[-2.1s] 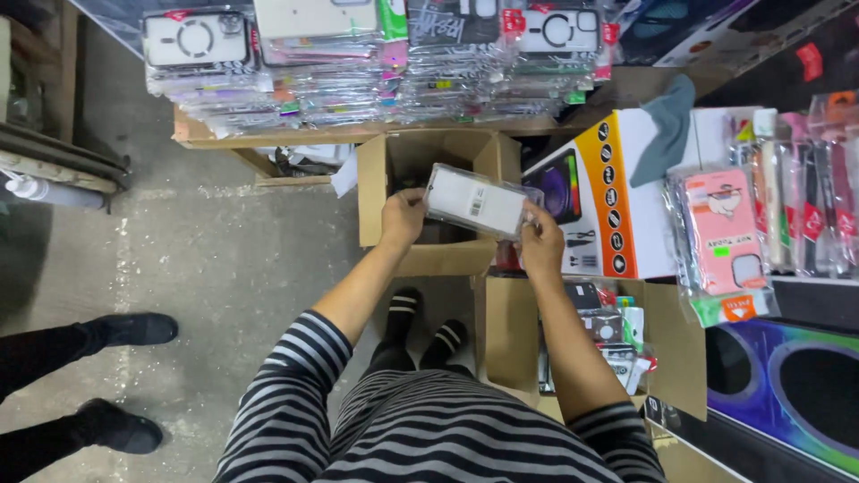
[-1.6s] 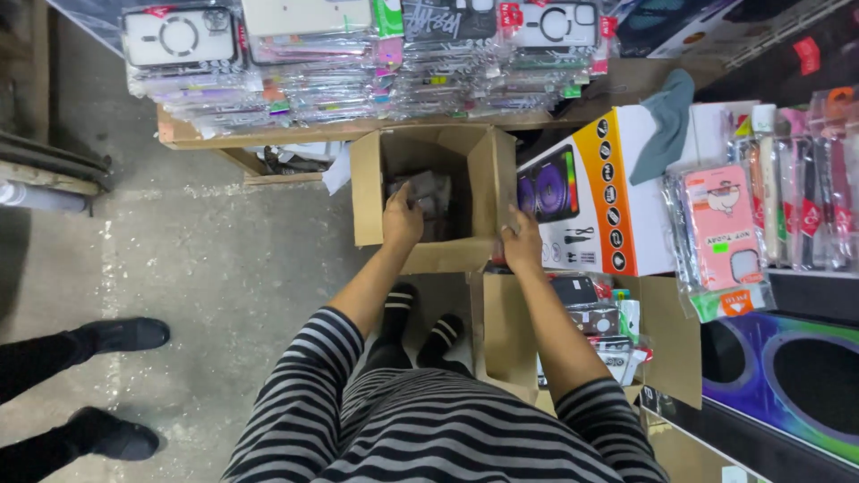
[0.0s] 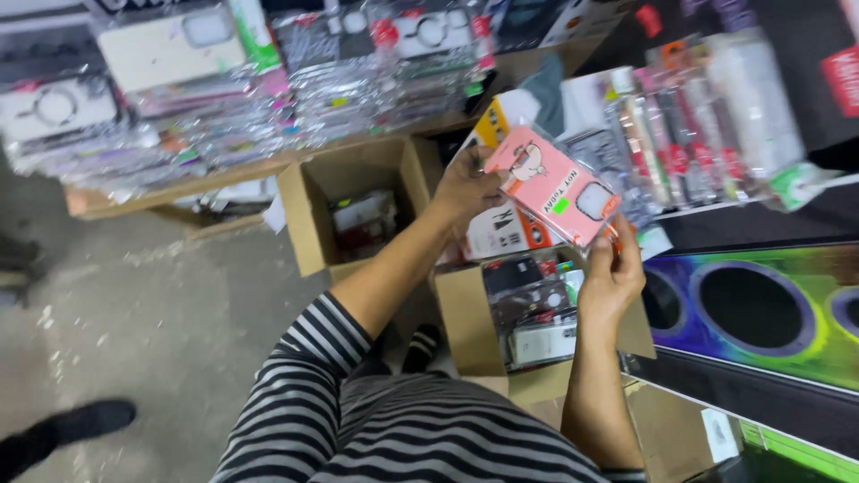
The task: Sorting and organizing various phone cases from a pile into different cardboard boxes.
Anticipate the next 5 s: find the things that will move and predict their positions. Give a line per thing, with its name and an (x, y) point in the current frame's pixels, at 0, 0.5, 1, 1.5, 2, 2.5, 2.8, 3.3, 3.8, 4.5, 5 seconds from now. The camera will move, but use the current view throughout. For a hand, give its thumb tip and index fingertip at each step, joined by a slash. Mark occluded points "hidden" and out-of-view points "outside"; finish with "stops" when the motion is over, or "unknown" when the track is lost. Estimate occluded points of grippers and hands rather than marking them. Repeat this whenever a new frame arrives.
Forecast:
pink cartoon phone case: (553, 188) (389, 217) (352, 207) (371, 240) (371, 240) (371, 240) hidden hidden hidden hidden hidden
blue patterned ring phone case: (611, 172) (611, 172) (611, 172) (611, 172) (620, 201) (553, 184) (408, 210) (367, 222) stops
grey-green phone case: hidden hidden hidden hidden hidden (586, 184) (586, 184) (586, 184) (586, 184) (621, 207) (542, 189)
left hand: (504, 174)/(491, 156) (345, 232)/(344, 219) (371, 214)/(362, 195) (571, 168)/(582, 142) (597, 164)/(613, 145) (491, 169)/(498, 141) (362, 217)/(357, 202) (351, 238)/(342, 217) (533, 177)/(544, 149) (593, 176)/(602, 143) (497, 177)/(492, 151)
right hand: (599, 240)/(620, 217) (441, 226)/(433, 205) (447, 250)/(447, 230) (636, 264)/(660, 245) (624, 268)/(636, 248) (589, 242)/(600, 215) (456, 229)/(448, 205) (435, 246)/(431, 225) (582, 239)/(587, 212) (604, 267)/(619, 249) (588, 240)/(601, 216)

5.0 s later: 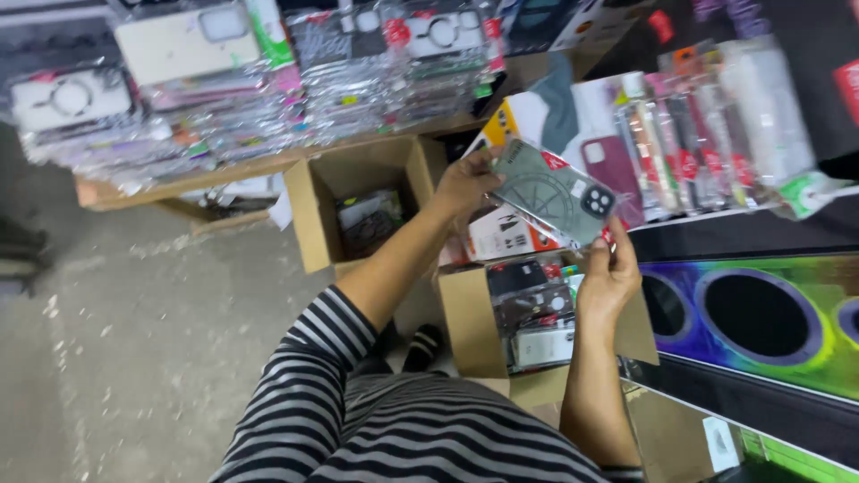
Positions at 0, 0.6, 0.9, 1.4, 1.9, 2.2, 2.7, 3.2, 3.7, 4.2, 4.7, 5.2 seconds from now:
grey-green phone case: (553, 192) (380, 192) (380, 198) (380, 207) (380, 207) (380, 207) (380, 207) (380, 207) hidden hidden hidden hidden
plain maroon phone case: (612, 174) (612, 174) (612, 174) (612, 174) (626, 202) (601, 229) (534, 216) (452, 259) (402, 219) (374, 201) stops
frosted ring case in green-tab packet: (768, 118) (768, 118) (768, 118) (768, 118) (768, 118) (768, 118) (768, 118) (768, 118) (768, 118) (768, 118) (768, 118) (790, 138)
left hand: (507, 178)/(503, 152) (343, 214)/(340, 189) (374, 204)/(366, 179) (580, 195)/(595, 165) (621, 215)/(617, 183) (594, 232)/(600, 209) (518, 234)/(512, 194) (434, 243)/(425, 231) (359, 225)/(348, 206) (359, 192)/(345, 169) (637, 144)/(650, 101) (792, 84)/(782, 67)
right hand: (598, 246)/(612, 222) (437, 209)/(438, 181) (452, 232)/(450, 204) (615, 251)/(628, 228) (627, 257)/(637, 242) (613, 276)/(623, 279) (534, 267)/(542, 258) (498, 251)/(501, 249) (433, 217)/(444, 203) (427, 229)/(438, 215) (759, 229)/(802, 206) (811, 243)/(839, 215)

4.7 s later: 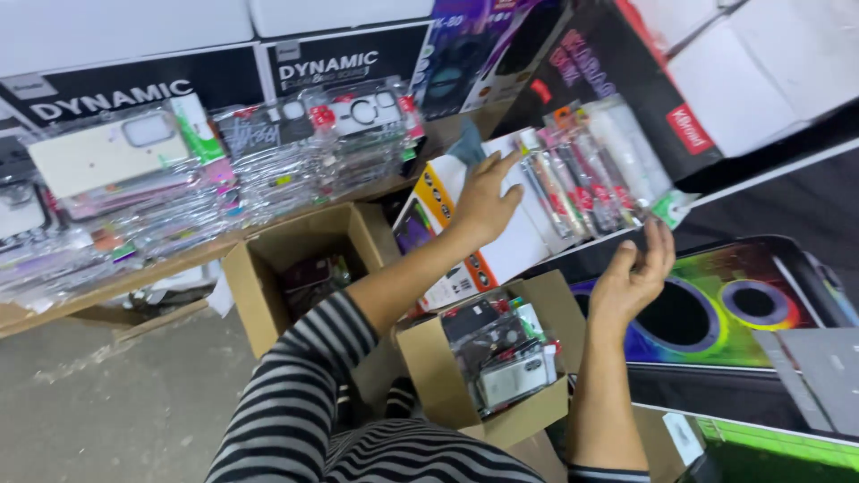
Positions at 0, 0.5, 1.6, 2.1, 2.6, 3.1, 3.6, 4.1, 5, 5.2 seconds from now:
frosted ring case in green-tab packet: (631, 154) (634, 165) (645, 158) (498, 202) (335, 284) (326, 297) (326, 297) (326, 297) hidden hidden
white case in red-tab packet: hidden hidden (615, 145) (615, 145) (615, 145) (615, 145) (615, 145) (630, 156) (366, 276) (346, 294)
left hand: (520, 191)/(520, 157) (619, 128)/(610, 116) (598, 148)/(592, 122) (426, 214)/(431, 205) (290, 306)/(285, 300) (305, 285)/(293, 275) (502, 192)/(508, 164) (590, 123)/(572, 112) (318, 297)/(312, 284) (298, 320)/(291, 307)
right hand: (627, 242)/(648, 219) (668, 245)/(679, 220) (666, 235)/(689, 214) (543, 242)/(556, 235) (373, 291)/(365, 276) (385, 289)/(383, 269) (591, 237)/(598, 216) (624, 233)/(647, 208) (409, 286)/(410, 262) (382, 301)/(382, 280)

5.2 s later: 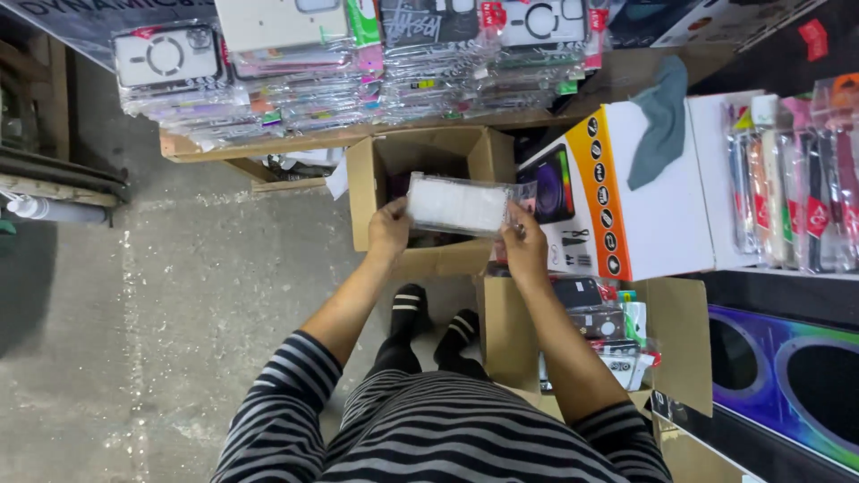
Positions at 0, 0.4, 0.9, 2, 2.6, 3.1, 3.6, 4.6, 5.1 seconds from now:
white case in red-tab packet: (460, 205) (424, 213) stops
grey case in orange-tab packet: hidden hidden outside outside (557, 177) (455, 172) (428, 181) stops
left hand: (408, 215)/(405, 199) (417, 219)/(404, 198) (640, 166)/(647, 122) outside (513, 192)/(503, 164) (419, 208)/(409, 188) (528, 164)/(520, 128) outside outside
right hand: (501, 226)/(508, 204) (503, 249)/(508, 226) (718, 230)/(744, 195) outside (622, 222)/(642, 191) (505, 212)/(522, 187) (623, 211)/(630, 186) outside outside

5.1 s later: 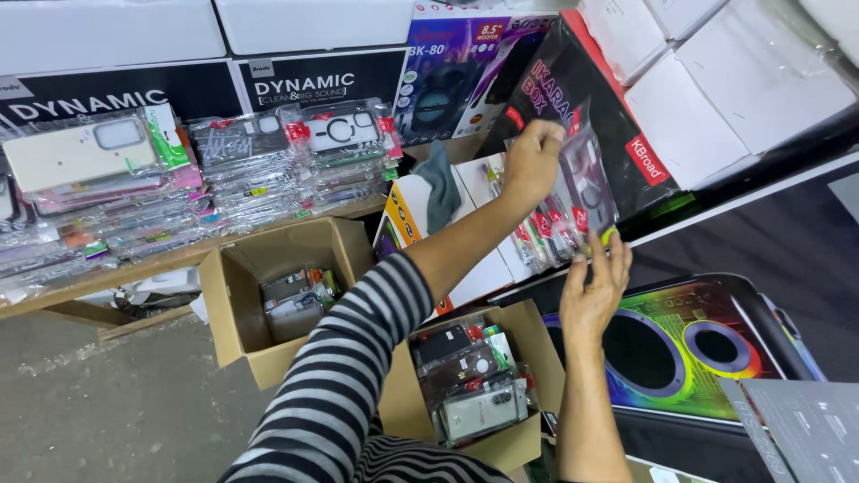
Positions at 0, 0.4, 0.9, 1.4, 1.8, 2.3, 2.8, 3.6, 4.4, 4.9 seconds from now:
clear dark-rimmed case with red label: (588, 181) (469, 234) (345, 261) (298, 272) (280, 290) (280, 290) (280, 290) (280, 290) hidden hidden
translucent case in yellow-trimmed packet: hidden (567, 197) (567, 197) (567, 197) (567, 197) (567, 197) (567, 197) (541, 189) (319, 279) (274, 303)
left hand: (556, 139)/(564, 137) (478, 189)/(484, 188) (294, 286)/(314, 298) (263, 293)/(258, 291) (250, 284)/(237, 277) (429, 211)/(431, 192) (548, 210)/(539, 200) (524, 191)/(528, 188) (255, 307)/(256, 301) (255, 307)/(242, 290)
right hand: (577, 257)/(588, 232) (527, 228)/(547, 199) (374, 252)/(371, 246) (337, 271)/(337, 263) (358, 297)/(367, 275) (508, 239)/(510, 216) (545, 245)/(559, 218) (564, 228)/(567, 207) (362, 262)/(367, 254) (344, 310)/(356, 292)

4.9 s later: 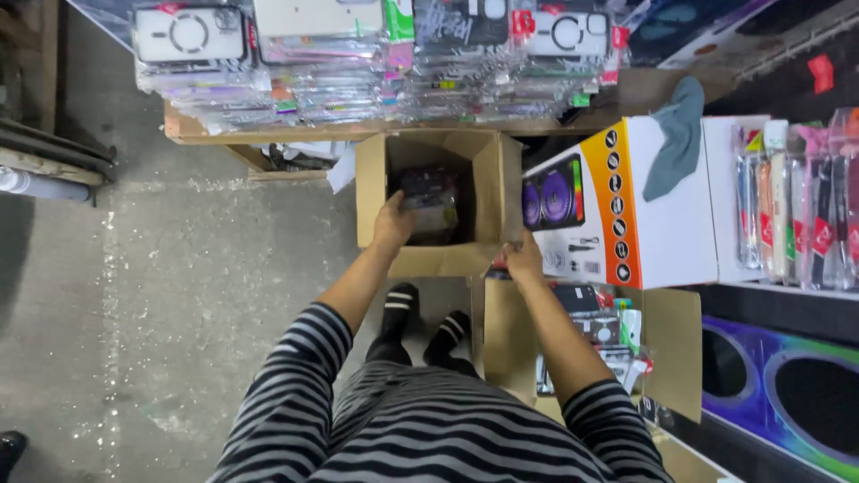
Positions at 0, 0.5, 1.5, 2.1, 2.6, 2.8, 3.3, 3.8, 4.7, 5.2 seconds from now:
maroon floral phone case: (858, 219) (858, 219) (776, 224) (468, 215) (426, 222) (426, 222) (426, 222) (426, 222) hidden hidden
pale case with green sticker and orange tab: hidden hidden outside outside outside outside outside outside (598, 220) (541, 223)
left hand: (413, 216)/(402, 194) (633, 200)/(641, 166) (741, 236)/(745, 217) (431, 211)/(428, 185) (434, 225)/(429, 207) (490, 211)/(492, 187) (804, 253)/(809, 230) (817, 232)/(811, 220) (565, 203)/(565, 201) (453, 211)/(457, 203)
right hand: (498, 247)/(512, 231) (778, 234)/(800, 202) outside (533, 233)/(534, 225) (509, 262)/(514, 253) (553, 247)/(552, 223) outside (857, 270)/outside (686, 221)/(681, 212) (552, 226)/(544, 223)

